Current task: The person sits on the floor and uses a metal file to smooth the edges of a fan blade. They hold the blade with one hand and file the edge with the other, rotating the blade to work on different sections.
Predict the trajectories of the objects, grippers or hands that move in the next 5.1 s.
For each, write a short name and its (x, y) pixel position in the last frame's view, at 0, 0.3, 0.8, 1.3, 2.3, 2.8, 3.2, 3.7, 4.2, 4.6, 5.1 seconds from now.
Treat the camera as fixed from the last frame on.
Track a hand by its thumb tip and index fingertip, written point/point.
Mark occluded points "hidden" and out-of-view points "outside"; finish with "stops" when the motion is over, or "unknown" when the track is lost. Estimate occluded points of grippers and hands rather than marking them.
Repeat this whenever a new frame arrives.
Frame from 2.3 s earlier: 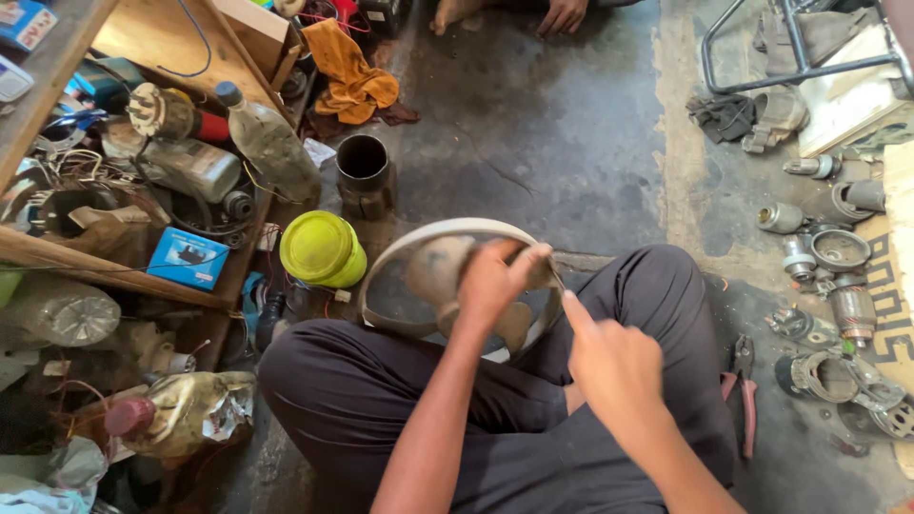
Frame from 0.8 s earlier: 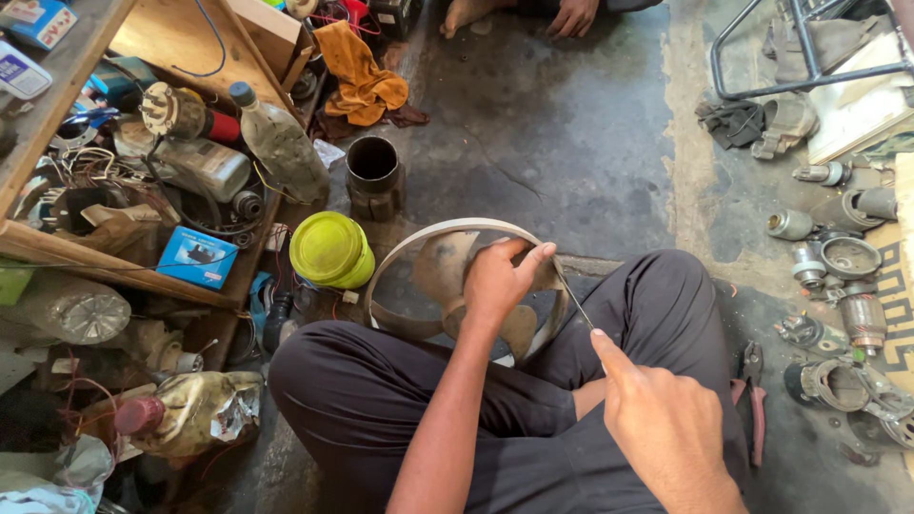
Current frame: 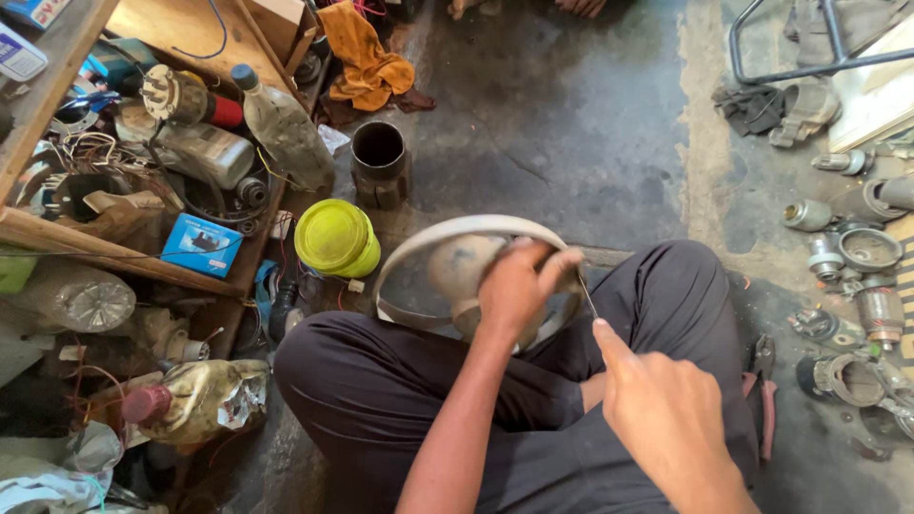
beige five-blade fan: (474, 300) (473, 288) (544, 271) (524, 266) (538, 278) (526, 270) (519, 269) (536, 267) (539, 258) (483, 282) (485, 288)
beige outer fan ring: (478, 283) (478, 278) (542, 264) (518, 260) (529, 272) (511, 264) (505, 269) (530, 260) (538, 253) (491, 273) (490, 277)
flat metal file with yellow tip: (588, 300) (583, 272) (599, 311) (547, 268) (573, 227) (563, 233) (548, 238) (573, 239) (606, 238) (598, 268) (595, 278)
left hand: (578, 255)/(562, 255) (571, 254)/(558, 242) (565, 249)/(568, 233) (520, 341)/(495, 288) (541, 259)/(551, 235) (527, 221)/(524, 207) (521, 236)/(508, 228) (548, 227)/(521, 187) (590, 257)/(537, 221) (577, 248)/(556, 237) (592, 259)/(569, 241)
right hand: (620, 368)/(606, 325) (611, 355)/(599, 310) (633, 340)/(588, 321) (555, 310)/(527, 313) (582, 267)/(561, 279) (575, 273)/(562, 292) (566, 276)/(553, 299) (593, 287)/(574, 307) (615, 301)/(627, 284) (616, 321)/(618, 299) (614, 314)/(610, 289)

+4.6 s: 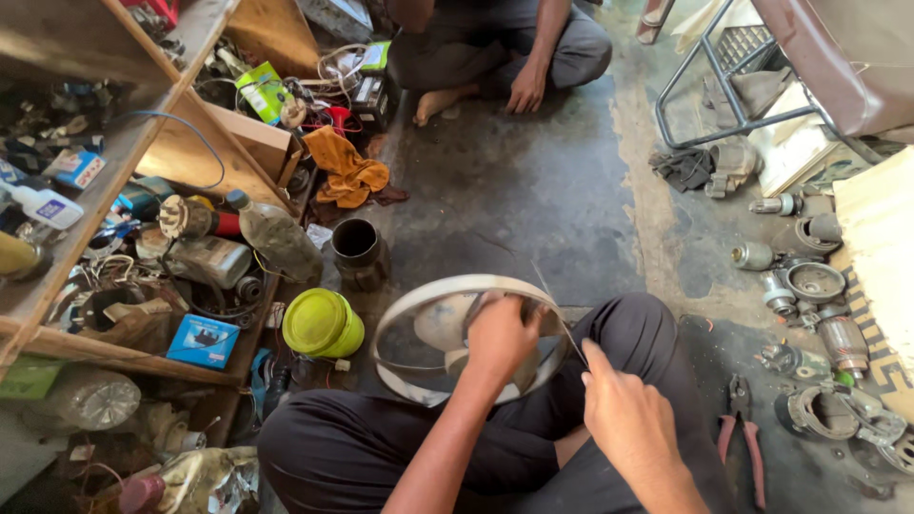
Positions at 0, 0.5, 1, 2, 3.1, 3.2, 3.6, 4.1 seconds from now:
beige outer fan ring: (470, 340) (469, 344) (466, 345) (464, 348) (462, 345) (453, 348) stops
flat metal file with yellow tip: (566, 326) (568, 335) (571, 342) (562, 334) (559, 339) (557, 351) (553, 340) (553, 350)
left hand: (545, 308)/(527, 300) (560, 317)/(539, 303) (554, 306)/(537, 303) (553, 309)/(540, 307) (551, 311)/(536, 304) (532, 297)/(519, 296) (536, 299)/(524, 300) (526, 296)/(514, 296)
right hand: (588, 375)/(589, 353) (590, 368)/(584, 344) (609, 383)/(598, 360) (587, 363)/(578, 342) (588, 387)/(578, 359) (601, 419)/(585, 383) (587, 389)/(578, 362) (591, 407)/(578, 374)

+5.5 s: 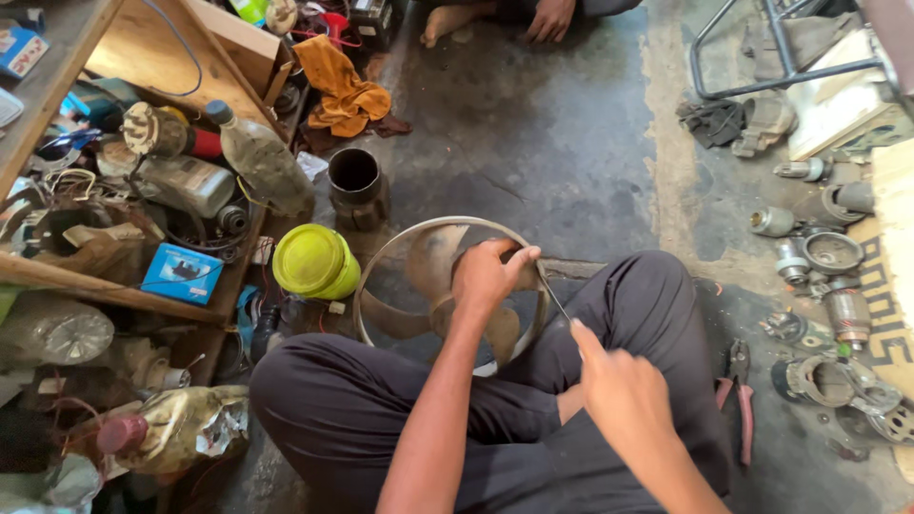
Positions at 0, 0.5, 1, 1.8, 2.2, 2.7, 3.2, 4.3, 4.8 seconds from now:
flat metal file with yellow tip: (556, 300) (556, 306) (561, 312) (551, 289) (553, 294) (555, 299) (555, 305) (568, 320) (566, 329)
right hand: (588, 354)/(579, 325) (591, 369)/(579, 333) (591, 376)/(582, 340) (571, 329)/(567, 305) (576, 332)/(572, 309) (578, 341)/(574, 318) (577, 355)/(573, 327) (596, 373)/(589, 341) (599, 393)/(589, 353)

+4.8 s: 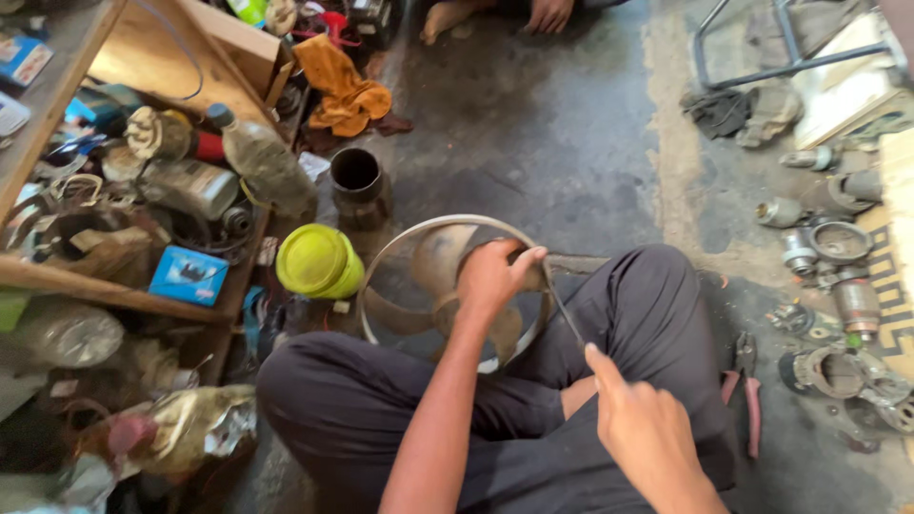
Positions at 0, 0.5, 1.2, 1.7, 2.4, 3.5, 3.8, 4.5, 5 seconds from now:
flat metal file with yellow tip: (571, 324) (574, 327) (562, 295) (557, 289) (562, 311) (569, 318) (554, 298) (563, 301) (554, 287)
right hand: (604, 387)/(594, 347) (606, 387)/(593, 345) (582, 341)/(580, 314) (576, 330)/(573, 307) (595, 380)/(585, 339) (598, 383)/(589, 342) (581, 356)/(575, 326) (583, 352)/(580, 323) (572, 337)/(570, 306)

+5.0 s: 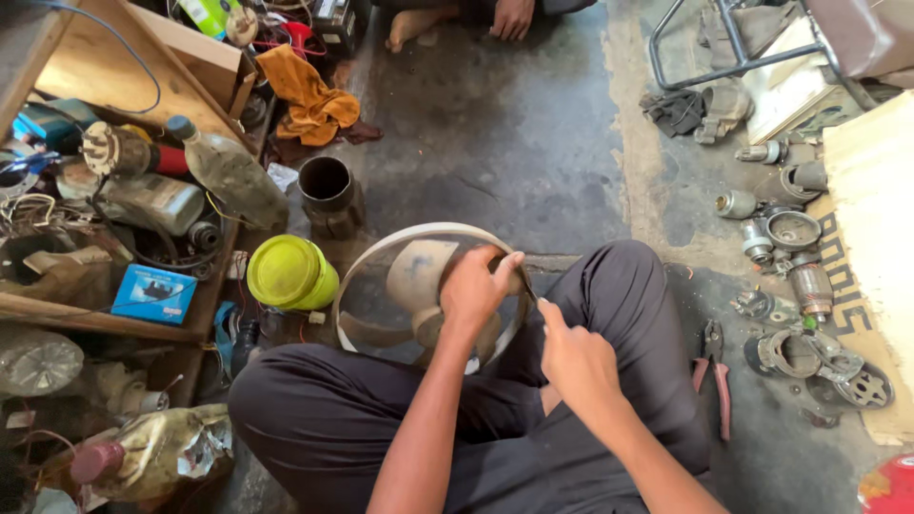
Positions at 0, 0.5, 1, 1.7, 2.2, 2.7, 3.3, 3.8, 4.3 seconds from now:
flat metal file with yellow tip: (530, 287) (530, 286) (532, 290) (547, 316) (541, 307) (541, 300) (536, 297) (537, 306) (549, 324)
right hand: (549, 335)/(546, 304) (549, 327)/(545, 301) (551, 337)/(548, 305) (573, 376)/(566, 338) (567, 359)/(561, 330) (562, 349)/(559, 320) (559, 350)/(556, 321) (563, 364)/(559, 332) (574, 384)/(571, 344)

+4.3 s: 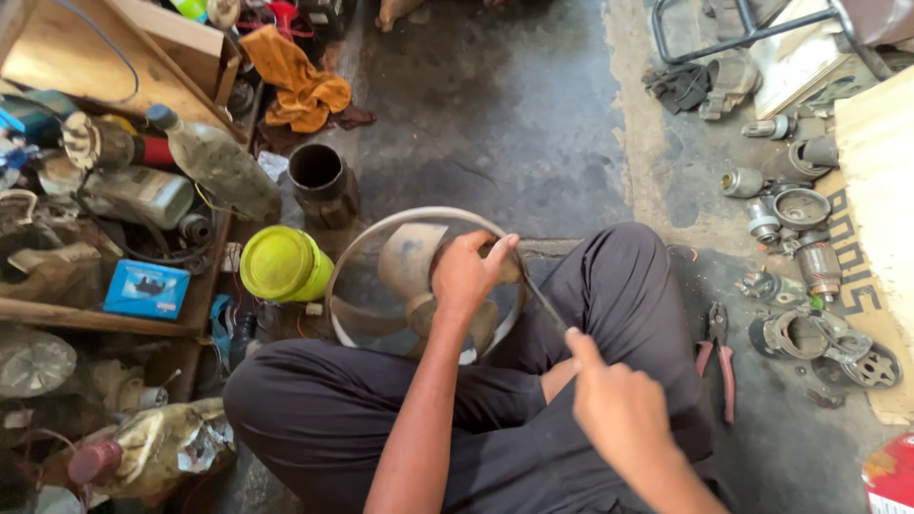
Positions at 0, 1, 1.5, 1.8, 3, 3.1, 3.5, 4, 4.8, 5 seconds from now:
beige five-blade fan: (426, 306) (427, 301) (429, 299) (441, 278) (541, 337) (551, 332) (560, 319) (552, 319) (525, 323) (529, 324)
flat metal file with yellow tip: (550, 310) (537, 289) (537, 318) (575, 308) (670, 260) (673, 255) (663, 279) (630, 304) (607, 305) (606, 304)
left hand: (516, 238)/(499, 244) (517, 237)/(501, 242) (510, 240)/(493, 252) (499, 217)/(490, 223) (395, 273)/(420, 266) (448, 306)/(466, 286) (538, 373)/(537, 340) (546, 336)/(545, 317) (513, 238)/(512, 227) (522, 241)/(518, 225)
right hand: (576, 370)/(573, 330) (562, 335)/(560, 309) (559, 350)/(558, 331) (607, 347)/(595, 328) (650, 316)/(653, 311) (656, 308)/(652, 298) (661, 314)/(663, 314) (636, 336)/(637, 325) (609, 333)/(612, 324) (609, 333)/(612, 322)

